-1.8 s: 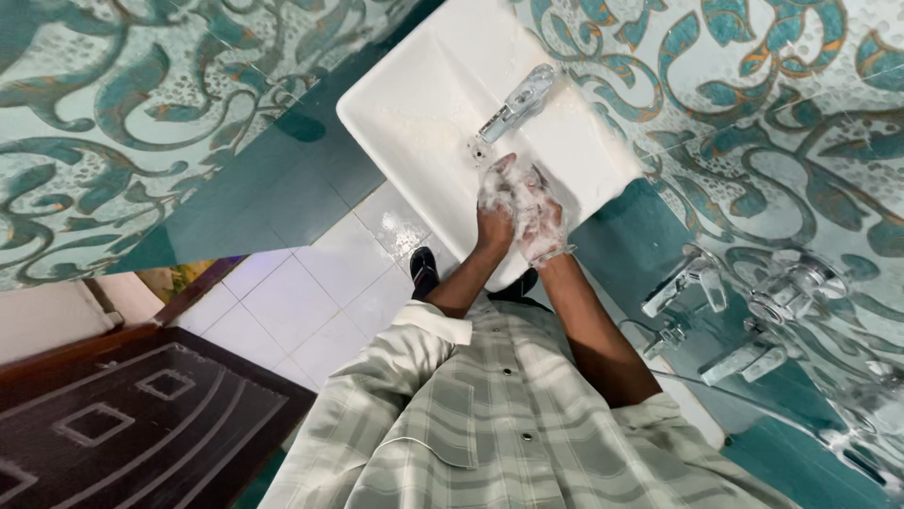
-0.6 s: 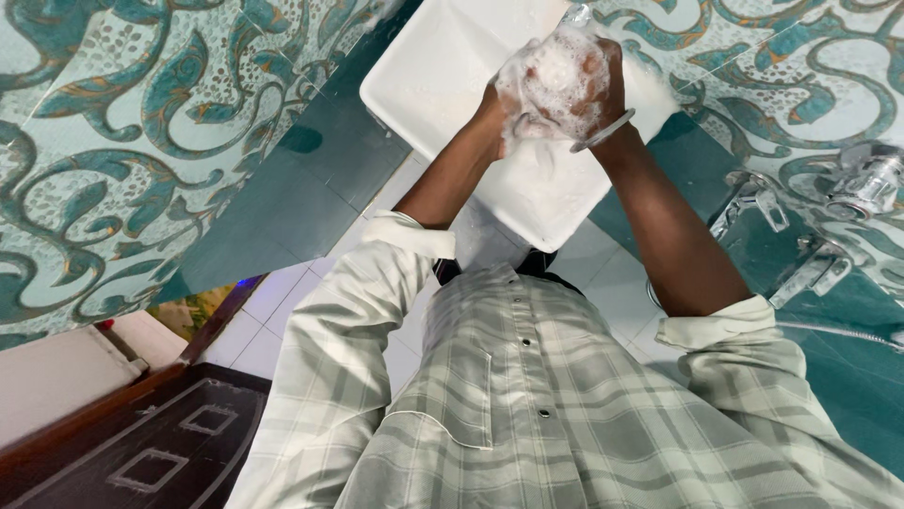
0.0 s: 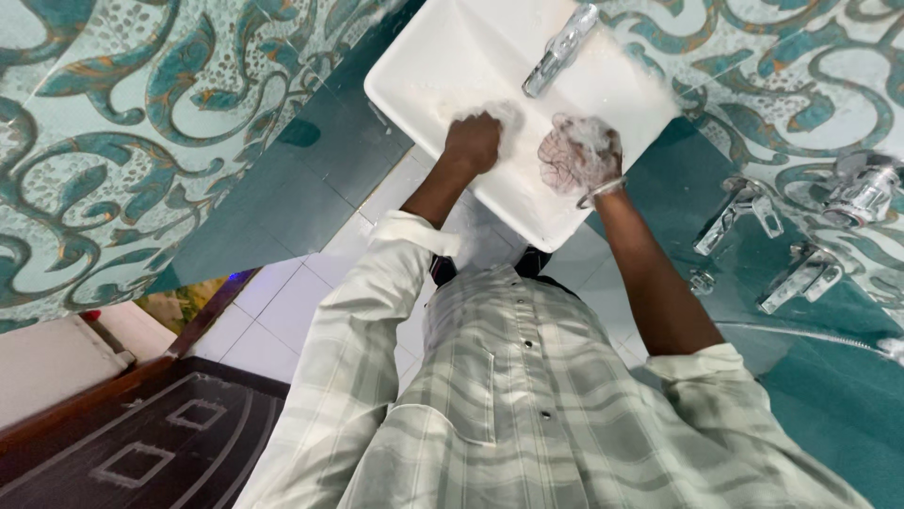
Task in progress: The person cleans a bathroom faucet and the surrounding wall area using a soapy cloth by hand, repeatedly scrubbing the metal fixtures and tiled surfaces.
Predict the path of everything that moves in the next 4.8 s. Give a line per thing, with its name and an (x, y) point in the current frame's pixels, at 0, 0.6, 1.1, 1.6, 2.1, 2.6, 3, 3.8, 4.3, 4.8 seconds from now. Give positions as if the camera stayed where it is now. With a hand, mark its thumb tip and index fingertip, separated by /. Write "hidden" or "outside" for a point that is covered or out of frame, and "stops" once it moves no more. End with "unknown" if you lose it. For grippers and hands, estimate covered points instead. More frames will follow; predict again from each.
pink checkered cloth: (571, 156) (612, 176) (670, 168) (676, 154) (724, 126) (738, 81) (731, 71) (740, 68) (746, 65) (746, 99)
left hand: (494, 143)/(498, 132) (582, 176)/(583, 171) (651, 197)/(653, 161) (659, 149)/(632, 113) (667, 171)/(661, 162) (708, 132)/(694, 130) (702, 129)/(691, 122) (711, 124)/(700, 114) (712, 132)/(707, 125) (696, 160)/(690, 148)
right hand: (570, 136)/(564, 119) (627, 182)/(621, 158) (699, 171)/(684, 155) (729, 170)/(729, 156) (711, 170)/(721, 141) (717, 144)/(720, 121) (709, 134)/(713, 112) (730, 131)/(737, 101) (749, 123)/(766, 91) (739, 139)/(769, 94)

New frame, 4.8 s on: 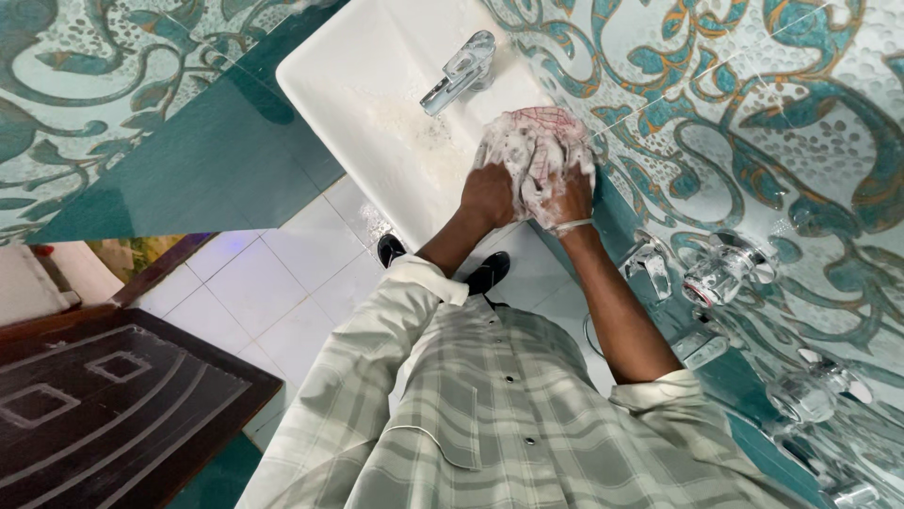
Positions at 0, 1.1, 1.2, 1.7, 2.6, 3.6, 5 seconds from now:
pink checkered cloth: (540, 144) (488, 172) (474, 182) (419, 231) (296, 165) (319, 170) (338, 221)
left hand: (503, 198)/(501, 186) (443, 236)/(438, 227) (430, 247)/(425, 238) (349, 268)/(350, 258) (308, 223)/(316, 206) (301, 166)/(312, 162) (329, 223)/(346, 215)
right hand: (527, 183)/(549, 142) (465, 197)/(489, 190) (456, 205)/(480, 198) (406, 244)/(428, 239) (309, 211)/(304, 185) (334, 209)/(332, 190) (353, 269)/(347, 248)

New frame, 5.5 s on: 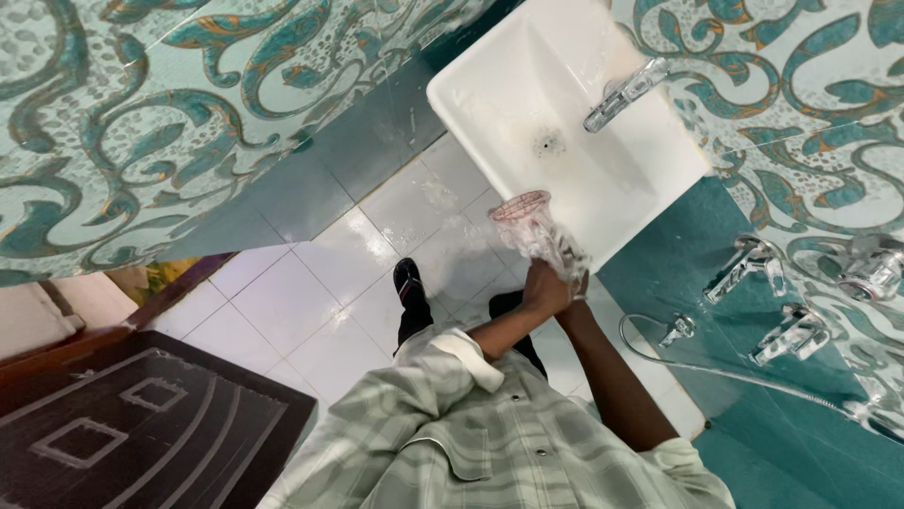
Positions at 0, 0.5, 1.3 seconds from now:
pink checkered cloth: (534, 226) (534, 222) (585, 132)
left hand: (575, 260)/(567, 240) (565, 261)/(555, 240) (602, 187)/(586, 181)
right hand: (536, 263)/(539, 249) (549, 256)/(551, 244) (589, 181)/(587, 166)

